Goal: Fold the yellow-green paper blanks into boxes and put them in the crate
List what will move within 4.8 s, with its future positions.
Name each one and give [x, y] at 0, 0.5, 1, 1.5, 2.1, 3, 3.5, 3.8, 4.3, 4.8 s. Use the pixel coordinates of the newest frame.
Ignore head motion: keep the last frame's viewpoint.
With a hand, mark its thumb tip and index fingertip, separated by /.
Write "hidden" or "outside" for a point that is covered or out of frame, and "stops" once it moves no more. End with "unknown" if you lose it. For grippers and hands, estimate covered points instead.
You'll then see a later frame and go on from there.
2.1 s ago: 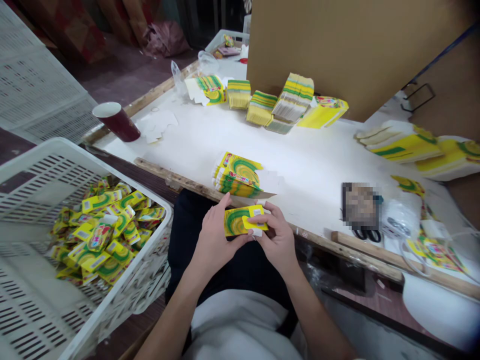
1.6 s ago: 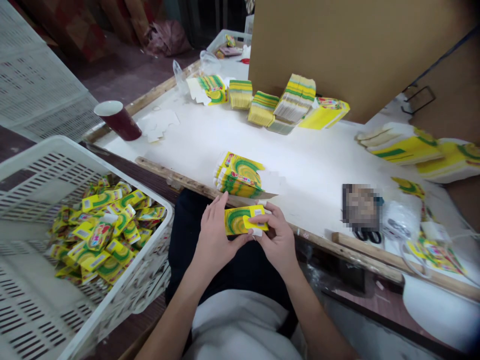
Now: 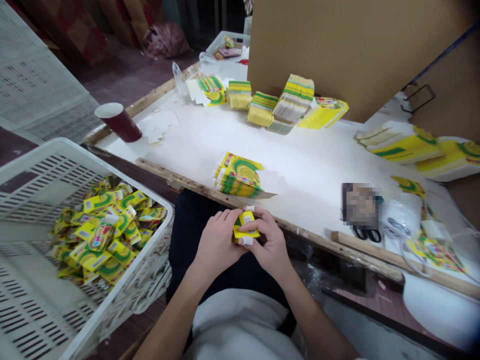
yellow-green paper box: [244, 225] [243, 226] [243, 226] [242, 226] [240, 228] [242, 226] [242, 226] [243, 233] [244, 241] hidden
left hand: [241, 238]/[245, 215] [241, 238]/[245, 218] [241, 238]/[244, 219] [240, 238]/[243, 219] [239, 238]/[240, 218] [240, 236]/[240, 215] [243, 237]/[242, 213] [252, 252]/[250, 221] [259, 258]/[251, 223] [171, 217]/[157, 201]
right hand: [239, 237]/[239, 231] [238, 238]/[238, 232] [238, 238]/[238, 233] [236, 238]/[237, 233] [243, 240]/[233, 232] [242, 240]/[240, 209] [243, 239]/[242, 204] [245, 241]/[243, 215] [245, 244]/[240, 242] [260, 187]/[251, 175]

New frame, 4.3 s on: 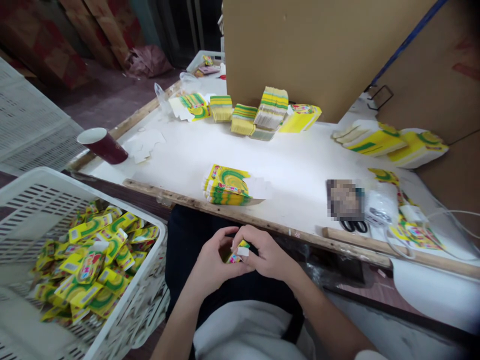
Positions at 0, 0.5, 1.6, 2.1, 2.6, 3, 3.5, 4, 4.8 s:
yellow-green paper box: [230, 179] [231, 178] [194, 229] [197, 231] [212, 231] [219, 237] [222, 235] [217, 241] [213, 231]
left hand: [254, 266]/[243, 231] [162, 236]/[147, 221] [206, 230]/[203, 224] [190, 228]/[195, 226] [231, 246]/[218, 217] [234, 248]/[215, 217] [232, 243]/[217, 220] [228, 245]/[220, 220] [215, 242]/[206, 220]
right hand: [238, 253]/[233, 252] [249, 194]/[239, 184] [208, 252]/[207, 229] [223, 235]/[212, 233] [225, 241]/[209, 241] [239, 222]/[239, 215] [230, 228]/[227, 220] [226, 242]/[211, 220] [222, 244]/[217, 214]

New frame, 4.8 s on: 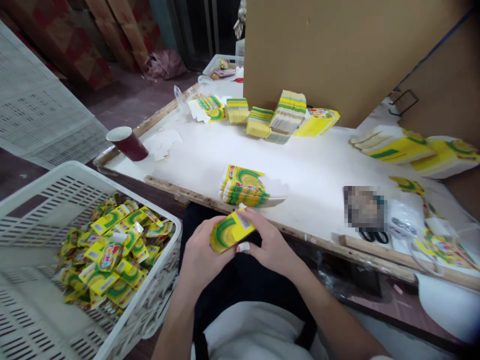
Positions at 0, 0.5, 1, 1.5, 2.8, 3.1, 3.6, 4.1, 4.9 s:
yellow-green paper box: [232, 230] [112, 227] stops
yellow-green paper box: [247, 178] [245, 179] [240, 191] [214, 235] [241, 236] [247, 242] [235, 240] [238, 235] [239, 234]
left hand: [232, 241]/[224, 219] [204, 229]/[191, 214] [232, 237]/[223, 216] unknown
right hand: [240, 244]/[236, 214] [266, 197]/[255, 184] [254, 212]/[250, 192] [221, 268]/[220, 234] [263, 225]/[239, 222] [241, 242]/[229, 228] [243, 244]/[226, 225] [245, 241]/[233, 235] [248, 239]/[238, 228]

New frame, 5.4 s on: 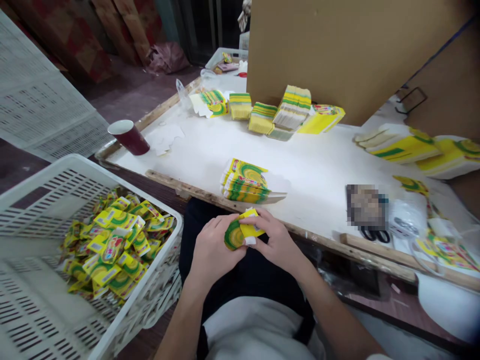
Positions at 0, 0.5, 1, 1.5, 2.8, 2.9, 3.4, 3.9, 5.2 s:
left hand: [239, 242]/[240, 218] [248, 245]/[248, 222] [245, 244]/[248, 221] [249, 243]/[252, 221] [244, 243]/[249, 220] [242, 243]/[247, 219] [244, 240]/[243, 216] [251, 244]/[248, 219] [248, 244]/[251, 220]
right hand: [247, 239]/[240, 224] [253, 227]/[249, 224] [248, 238]/[248, 231] [254, 224]/[254, 228] [254, 233]/[247, 229] [252, 237]/[243, 229] [249, 239]/[245, 209] [253, 242]/[247, 230] [256, 240]/[251, 231]

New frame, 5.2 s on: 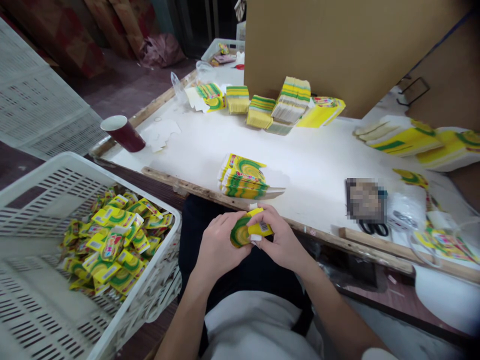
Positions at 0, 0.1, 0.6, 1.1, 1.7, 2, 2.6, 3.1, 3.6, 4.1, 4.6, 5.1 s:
left hand: [247, 240]/[249, 216] [246, 239]/[249, 216] [246, 239]/[248, 215] [246, 237]/[245, 213] [244, 234]/[238, 209] [239, 233]/[236, 209] [244, 237]/[240, 213] [244, 238]/[240, 215] [245, 237]/[243, 214] [247, 239]/[239, 216] stops
right hand: [254, 236]/[249, 227] [254, 236]/[249, 226] [252, 233]/[246, 220] [251, 231]/[244, 213] [246, 236]/[250, 200] [246, 233]/[242, 207] [251, 233]/[256, 197] [252, 234]/[256, 197] [265, 211]/[256, 200] [270, 211]/[263, 211] [267, 217]/[264, 217] [251, 239]/[238, 215]

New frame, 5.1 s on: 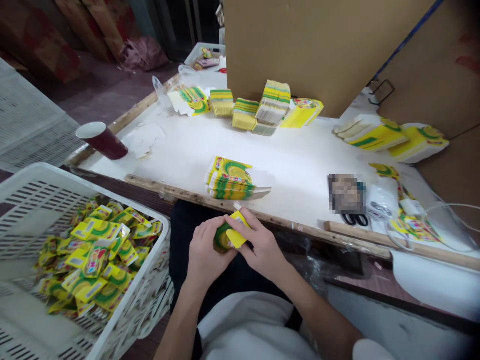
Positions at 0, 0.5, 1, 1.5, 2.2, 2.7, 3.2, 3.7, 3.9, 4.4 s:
yellow-green paper box: [231, 233] [229, 234] [224, 231] [101, 243] [86, 284] stops
yellow-green paper box: [233, 171] [233, 171] [233, 171] [230, 172] [232, 170] [193, 220] [211, 218] [216, 223] [226, 216] [212, 195]
left hand: [234, 240]/[227, 221] [227, 242]/[225, 215] [227, 240]/[219, 212] [140, 233]/[98, 223] [223, 235]/[221, 220] [174, 214]/[203, 203] [204, 220]/[207, 208] [224, 227]/[193, 182] [245, 232]/[230, 198] [228, 205]/[206, 182]
right hand: [239, 241]/[225, 218] [243, 243]/[225, 235] [228, 242]/[225, 207] [253, 183]/[243, 167] [250, 183]/[248, 168] [219, 242]/[222, 227] [224, 236]/[223, 221] [253, 209]/[235, 215] [245, 217]/[225, 226] [237, 200]/[238, 185]

